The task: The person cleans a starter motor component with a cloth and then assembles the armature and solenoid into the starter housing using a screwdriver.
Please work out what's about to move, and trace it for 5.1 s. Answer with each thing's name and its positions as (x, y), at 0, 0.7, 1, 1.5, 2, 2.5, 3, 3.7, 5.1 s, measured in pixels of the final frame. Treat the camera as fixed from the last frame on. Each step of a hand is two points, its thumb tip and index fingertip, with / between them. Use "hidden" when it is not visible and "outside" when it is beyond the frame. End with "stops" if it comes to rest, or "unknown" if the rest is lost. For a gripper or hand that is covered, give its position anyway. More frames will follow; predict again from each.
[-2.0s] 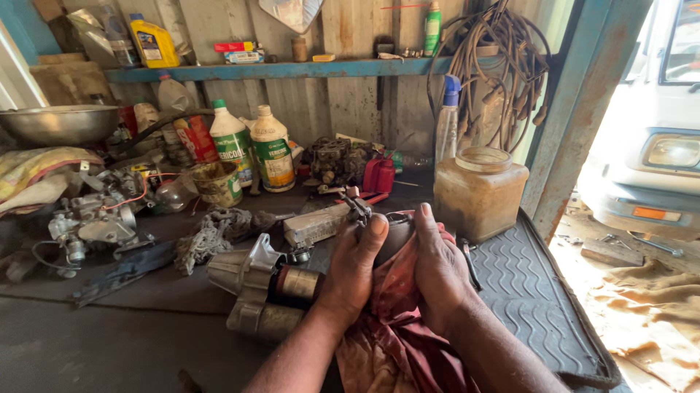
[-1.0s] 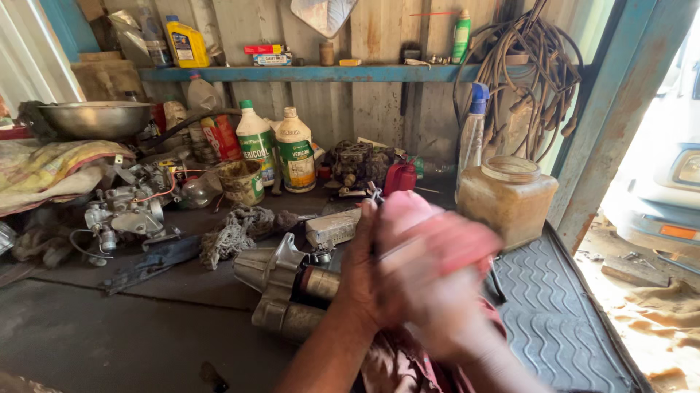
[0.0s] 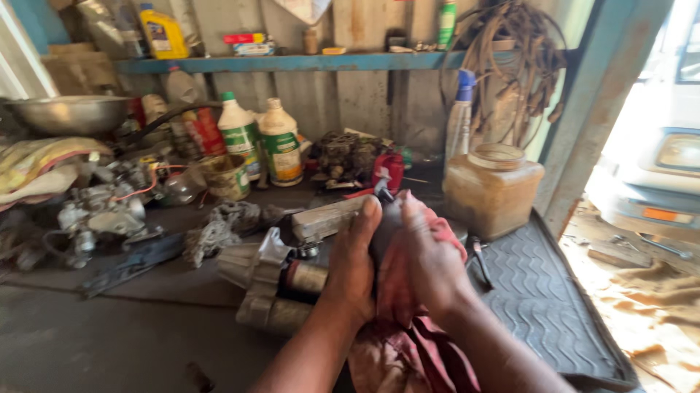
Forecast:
red cloth rag: (407, 311) (405, 314) (426, 331) (428, 257) (426, 319) (414, 243) (419, 283) (392, 271) (399, 261)
dark cylindrical motor casing: (388, 224) (416, 235) (428, 227) (383, 210) (396, 227) (382, 203) (372, 221) (365, 206) (384, 211)
left hand: (367, 204)/(387, 205) (406, 219)/(391, 211) (447, 234)/(436, 212) (356, 210)/(393, 211) (409, 231)/(398, 224) (364, 197)/(385, 205) (324, 202)/(367, 197) (321, 184)/(386, 197) (347, 190)/(389, 216)
right hand: (403, 211)/(384, 243) (454, 216)/(416, 224) (474, 217)/(443, 211) (382, 243)/(379, 240) (418, 199)/(412, 228) (363, 242)/(374, 234) (471, 189)/(426, 204) (336, 292)/(362, 293) (345, 268)/(367, 263)

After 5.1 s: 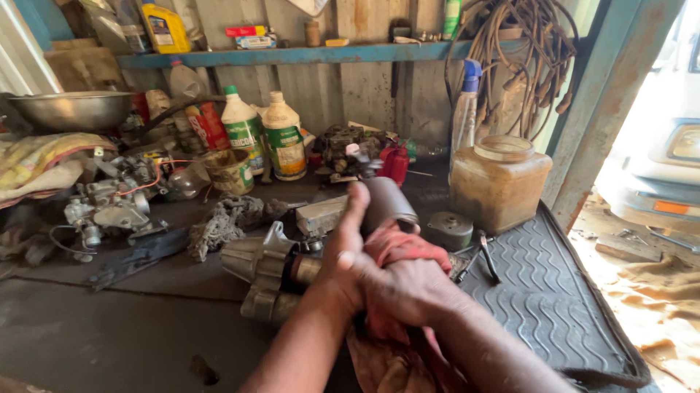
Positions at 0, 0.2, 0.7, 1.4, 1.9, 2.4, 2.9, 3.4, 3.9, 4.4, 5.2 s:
red cloth rag: (402, 257) (395, 302) (414, 333) (403, 329) (407, 337) (412, 346) (414, 340) (391, 313) (444, 268) (413, 269) (397, 274)
dark cylindrical motor casing: (387, 207) (390, 194) (405, 217) (405, 217) (401, 223) (400, 217) (405, 203) (387, 218) (338, 209) (385, 214) (385, 218)
left hand: (349, 186)/(392, 212) (357, 197)/(402, 205) (374, 194)/(407, 211) (381, 197)/(412, 216) (382, 202)/(419, 233) (382, 199)/(408, 217) (393, 198)/(414, 221) (358, 194)/(392, 220) (290, 191)/(350, 189) (352, 193)/(391, 210) (362, 185)/(384, 211)
right hand: (348, 264)/(370, 260) (420, 205)/(364, 239) (356, 321)/(392, 299) (353, 287)/(380, 288) (361, 301)/(373, 296) (386, 307)/(388, 288) (377, 290)/(379, 276) (369, 307)/(375, 301) (427, 229)/(431, 224) (379, 304)/(374, 275) (375, 313)/(378, 290)

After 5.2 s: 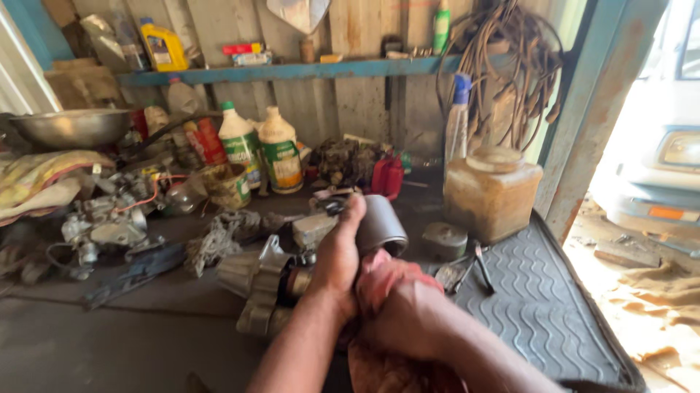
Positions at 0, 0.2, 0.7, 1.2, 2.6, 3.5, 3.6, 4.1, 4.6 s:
red cloth rag: (392, 282) (397, 278) (385, 328) (401, 336) (388, 301) (407, 316) (406, 315) (409, 343) (387, 293)
dark cylindrical motor casing: (378, 226) (380, 223) (384, 224) (392, 227) (377, 222) (421, 209) (418, 213) (395, 223) (358, 216)
left hand: (355, 194)/(378, 220) (353, 197)/(380, 217) (359, 201)/(407, 231) (372, 205)/(398, 216) (349, 202)/(379, 218) (376, 207)/(406, 215) (387, 208)/(440, 238) (371, 213)/(413, 247) (336, 196)/(377, 218)
right hand: (371, 322)/(373, 298) (375, 313)/(380, 293) (360, 303)/(351, 299) (389, 303)/(392, 284) (369, 309)/(371, 271) (400, 292)/(392, 287) (400, 289)/(389, 281) (383, 314)/(376, 275) (375, 285)/(373, 231)

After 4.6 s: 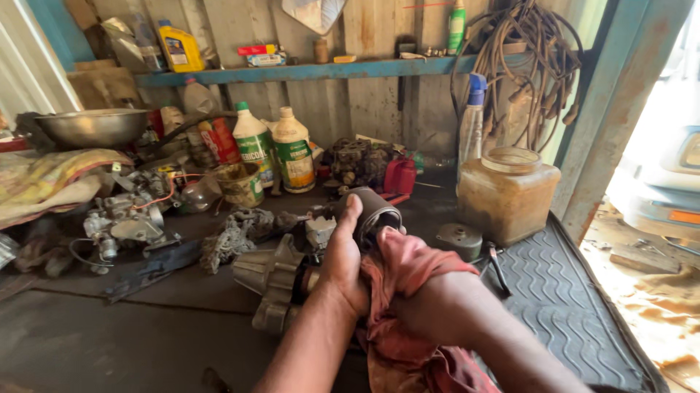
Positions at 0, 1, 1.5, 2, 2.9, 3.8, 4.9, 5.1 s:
red cloth rag: (399, 295) (458, 244) (451, 296) (423, 326) (577, 269) (435, 216) (469, 246) (467, 255)
dark cylindrical motor casing: (371, 217) (389, 221) (406, 225) (421, 231) (404, 253) hidden hidden hidden
left hand: (349, 197)/(389, 219) (404, 244)/(384, 186) (384, 237)/(401, 187) (406, 247)/(414, 193) (418, 282)/(384, 219) (372, 195)/(449, 214) (323, 209)/(432, 177) (344, 215)/(442, 192)
right hand: (387, 287)/(386, 233) (437, 250)/(432, 232) (425, 276)/(428, 246) (444, 219)/(406, 236) (534, 135)/(517, 141) (413, 233)/(410, 215) (435, 216)/(435, 217) (453, 209)/(444, 213)

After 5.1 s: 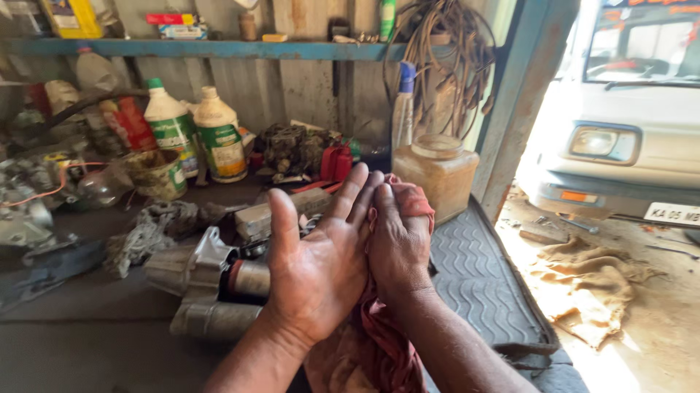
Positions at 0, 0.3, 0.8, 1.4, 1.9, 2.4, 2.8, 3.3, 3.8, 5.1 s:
red cloth rag: (399, 229) (427, 220) (352, 236) (437, 263) (389, 224) (412, 218) (387, 267) (353, 285) (422, 271) (398, 351)
left hand: (266, 193)/(373, 167) (311, 188)/(364, 193) (359, 213)/(400, 210) (340, 208)/(429, 225) (324, 200)/(413, 199) (383, 237)/(369, 188) (423, 275)/(393, 207) (334, 191)/(355, 210) (443, 287)/(438, 266) (424, 346)/(424, 289)
right hand: (386, 184)/(378, 189) (431, 175)/(417, 188) (319, 292)/(307, 259) (438, 182)/(426, 188) (368, 201)/(355, 203) (467, 154)/(396, 171) (446, 173)/(350, 225) (379, 212)/(325, 212) (512, 170)/(424, 164) (504, 156)/(451, 166)

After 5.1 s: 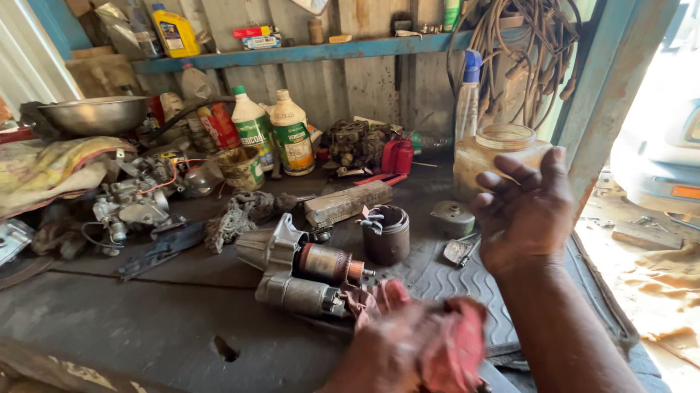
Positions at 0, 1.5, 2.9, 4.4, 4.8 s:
red cloth rag: (437, 333) (146, 303) stops
starter motor housing with armature and solenoid: (291, 266) (278, 269) (275, 269) (270, 278) (354, 283)
left hand: (467, 336)/(468, 282) (258, 260)/(234, 228) (256, 252)/(236, 231) (248, 262)/(239, 226) (351, 324)/(323, 270)
right hand: (564, 151)/(504, 163) (377, 225)/(390, 159) (312, 278)/(326, 254) (305, 298)/(321, 258) (376, 273)/(346, 208)

